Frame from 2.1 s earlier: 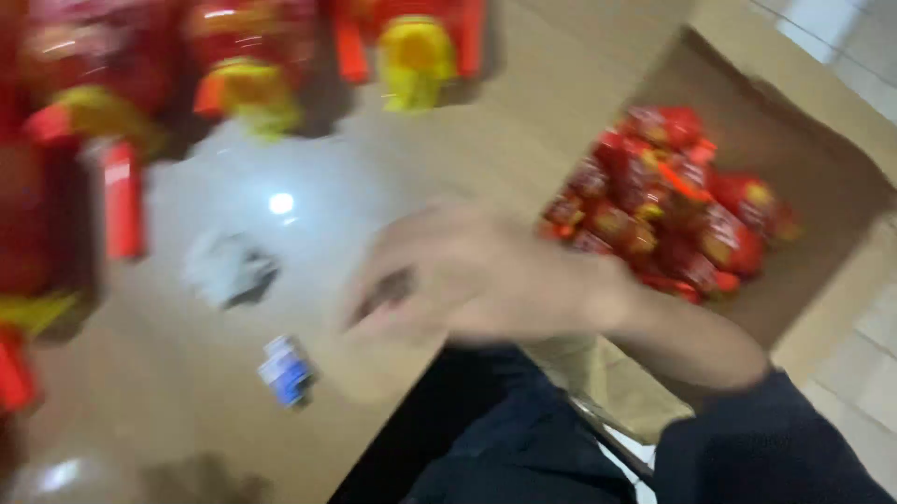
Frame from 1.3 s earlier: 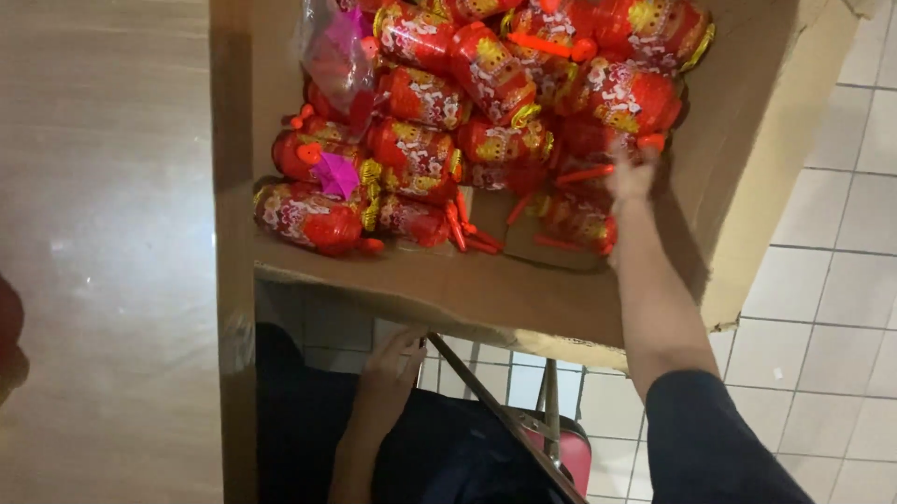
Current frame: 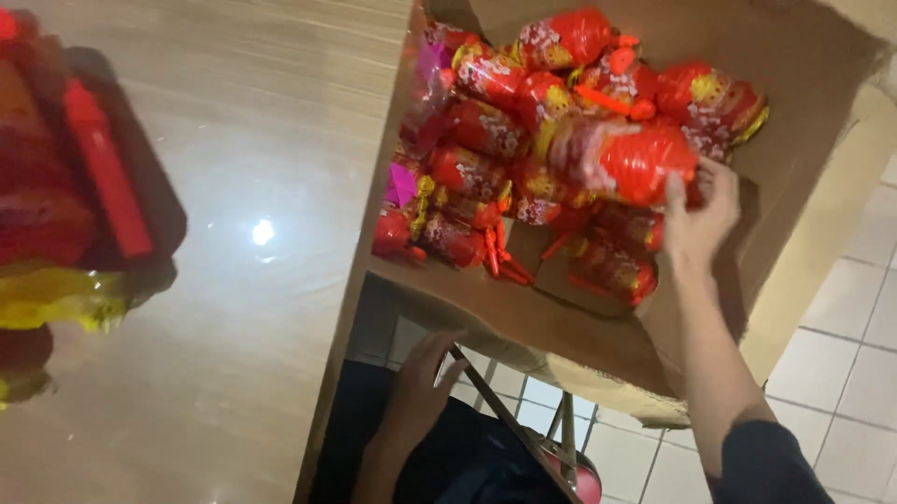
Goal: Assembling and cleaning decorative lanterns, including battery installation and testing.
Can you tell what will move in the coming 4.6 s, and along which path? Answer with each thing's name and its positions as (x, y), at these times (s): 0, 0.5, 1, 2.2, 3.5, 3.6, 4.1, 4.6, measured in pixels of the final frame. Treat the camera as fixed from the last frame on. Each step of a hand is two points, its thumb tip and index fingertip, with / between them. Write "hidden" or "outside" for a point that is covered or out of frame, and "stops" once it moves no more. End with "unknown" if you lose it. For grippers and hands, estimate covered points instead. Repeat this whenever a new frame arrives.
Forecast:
red lantern with yellow tassel: (624, 160) hidden outside outside outside outside outside outside
left hand: (462, 359)/(469, 337) outside outside outside outside outside outside outside
right hand: (680, 174)/(699, 161) (656, 481)/(559, 404) outside outside outside outside outside outside

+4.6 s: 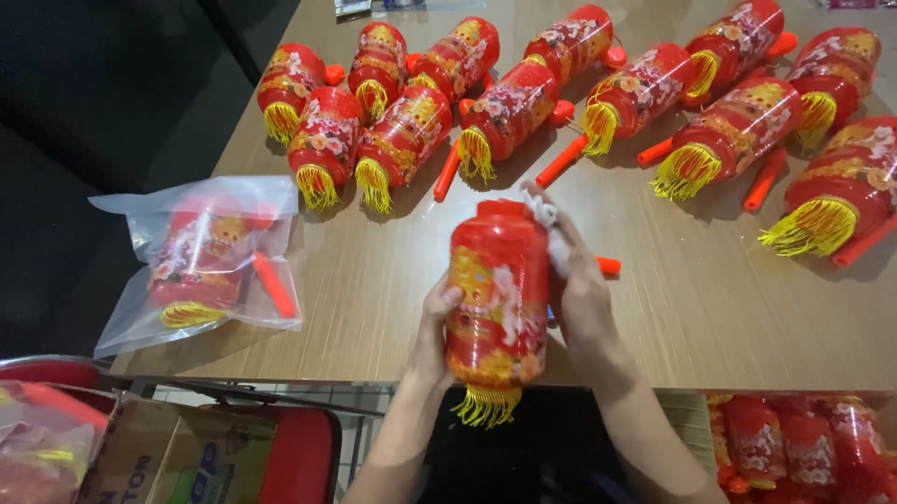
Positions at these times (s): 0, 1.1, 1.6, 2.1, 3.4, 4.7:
red lantern with yellow tassel: (496, 301) (482, 281) (448, 272) (474, 298) (421, 280) (464, 307)
crumpled white wiping cloth: (549, 231) (494, 323) (510, 282) (496, 234) (535, 273) (505, 263)
left hand: (469, 284)/(486, 254) (444, 270)/(449, 238) (399, 268)/(438, 250) (422, 279)/(468, 280) (397, 257)/(438, 243) (407, 278)/(451, 263)
right hand: (543, 244)/(531, 182) (485, 347)/(498, 285) (503, 311)/(504, 260) (503, 280)/(493, 206) (531, 284)/(543, 242) (508, 261)/(492, 214)

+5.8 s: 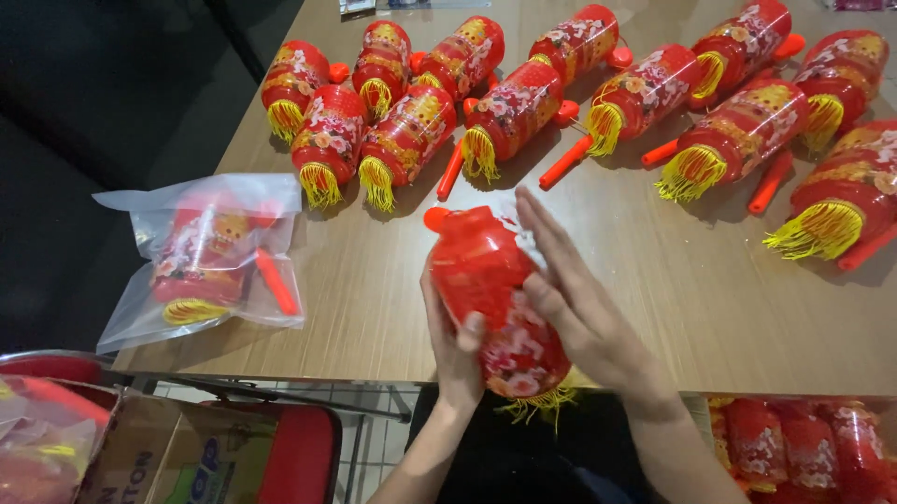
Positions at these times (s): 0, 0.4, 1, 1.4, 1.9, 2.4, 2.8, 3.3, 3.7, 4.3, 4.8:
red lantern with yellow tassel: (499, 305) (503, 298) (491, 310) (500, 316) (479, 265) (484, 308) (440, 282) (471, 297) (436, 292) (474, 289) (489, 313)
crumpled white wiping cloth: (526, 241) (537, 259) (552, 282) (560, 293) (548, 307) (526, 243) (512, 339) (478, 280) (517, 318) (516, 280) (516, 242)
left hand: (473, 310)/(445, 250) (536, 336)/(466, 243) (474, 339)/(439, 243) (471, 328)/(471, 253) (427, 278)/(452, 252) (439, 285)/(472, 258) (380, 295)/(425, 260) (434, 293)/(463, 279) (380, 301)/(421, 272) (420, 275)/(469, 254) (453, 297)/(480, 264)
right hand: (528, 278)/(512, 206) (526, 255)/(499, 231) (554, 292)/(506, 251) (534, 329)/(554, 236) (515, 333)/(538, 267) (489, 294)/(509, 200) (474, 391)/(520, 305) (459, 359)/(459, 260) (504, 353)/(502, 284) (490, 319)/(509, 231) (488, 296)/(502, 216)

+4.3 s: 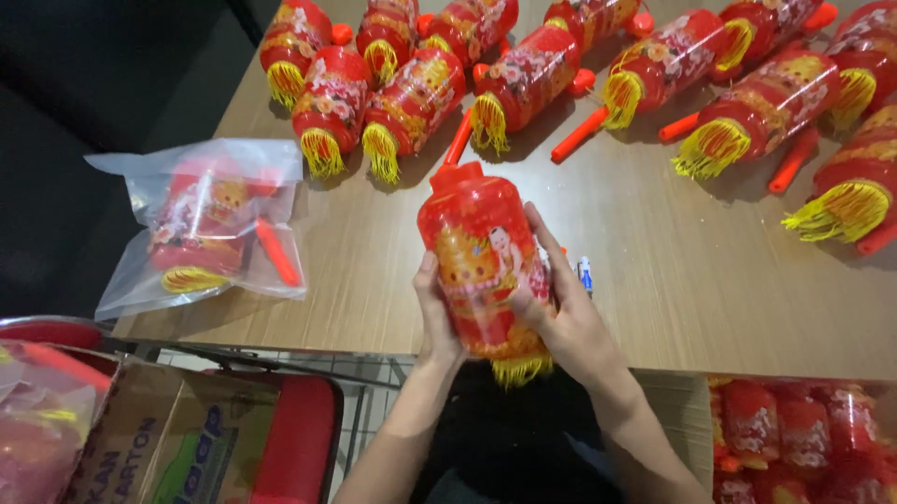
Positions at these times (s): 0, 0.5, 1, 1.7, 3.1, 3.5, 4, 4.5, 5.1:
red lantern with yellow tassel: (486, 266) (502, 291) (474, 276) (499, 282) hidden hidden hidden hidden hidden
crumpled white wiping cloth: (533, 257) (536, 217) (521, 305) (587, 290) (516, 221) (533, 237) (545, 214) (549, 194) (541, 208)
left hand: (431, 251)/(480, 230) (467, 274)/(493, 241) (420, 273)/(449, 239) (534, 330)/(441, 247) unknown
right hand: (506, 297)/(526, 206) (505, 274)/(522, 189) (511, 364)/(518, 275) (534, 292)/(546, 227) (546, 210)/(517, 173) (520, 264)/(517, 244) (513, 253)/(512, 236) (513, 228)/(519, 195) (537, 218)/(505, 191)

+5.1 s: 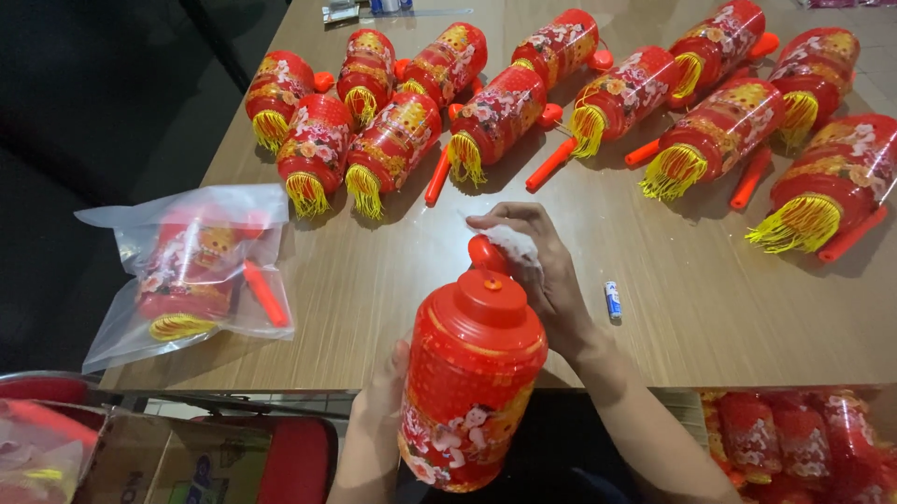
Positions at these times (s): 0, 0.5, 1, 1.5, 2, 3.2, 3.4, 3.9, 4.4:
red lantern with yellow tassel: hidden hidden hidden hidden (388, 296) (333, 307) stops
crumpled white wiping cloth: (513, 244) (502, 271) (552, 261) (478, 280) (509, 251) (500, 283) (524, 274) (547, 274) (568, 283)
orange-red lantern handle tube: (530, 271) (530, 271) (530, 271) (489, 330) (545, 285) (527, 299) (525, 295) (526, 283) (525, 283)
right hand: (509, 255)/(479, 229) (478, 271)/(475, 256) (514, 248)/(512, 241) (461, 290)/(454, 267) (520, 230)/(498, 230) (510, 257)/(500, 284) (509, 256)/(501, 257) (525, 275)/(517, 263) (546, 290)/(535, 269)

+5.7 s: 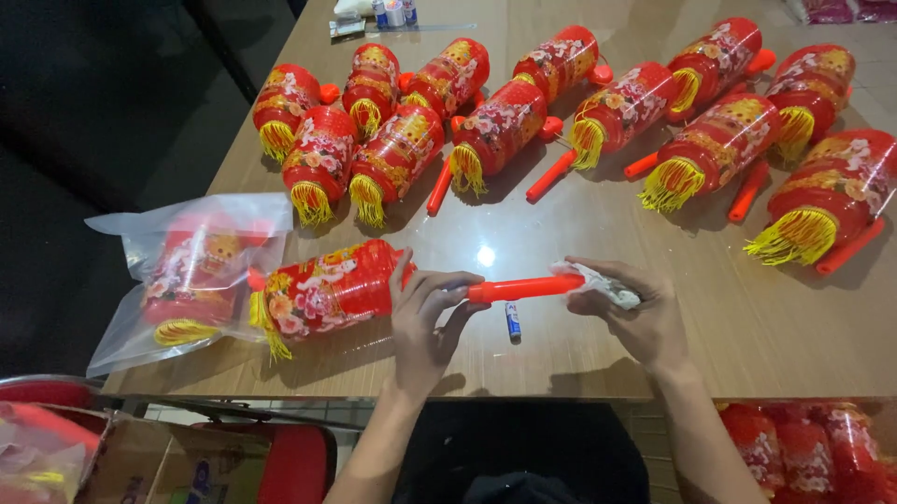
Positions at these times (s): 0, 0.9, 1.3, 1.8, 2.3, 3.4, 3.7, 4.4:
crumpled white wiping cloth: (601, 284) (591, 248) (576, 229) (541, 255) stops
orange-red lantern handle tube: (538, 287) (534, 270) (526, 259) (537, 288) (551, 296) (543, 279) (540, 278) (561, 274)
left hand: (491, 299)/(473, 297) (499, 304)/(489, 317) (477, 289)/(468, 267) (492, 297)/(487, 276) (511, 313)/(492, 298) (501, 306)/(483, 295) (499, 306)/(481, 295) (476, 306)/(466, 308)
right hand: (574, 286)/(569, 260) (557, 236)/(564, 237) (564, 223)/(574, 210) (541, 287)/(539, 272) (562, 280)/(570, 305) (556, 293)/(551, 259) (551, 279)/(549, 275) (572, 279)/(582, 293)

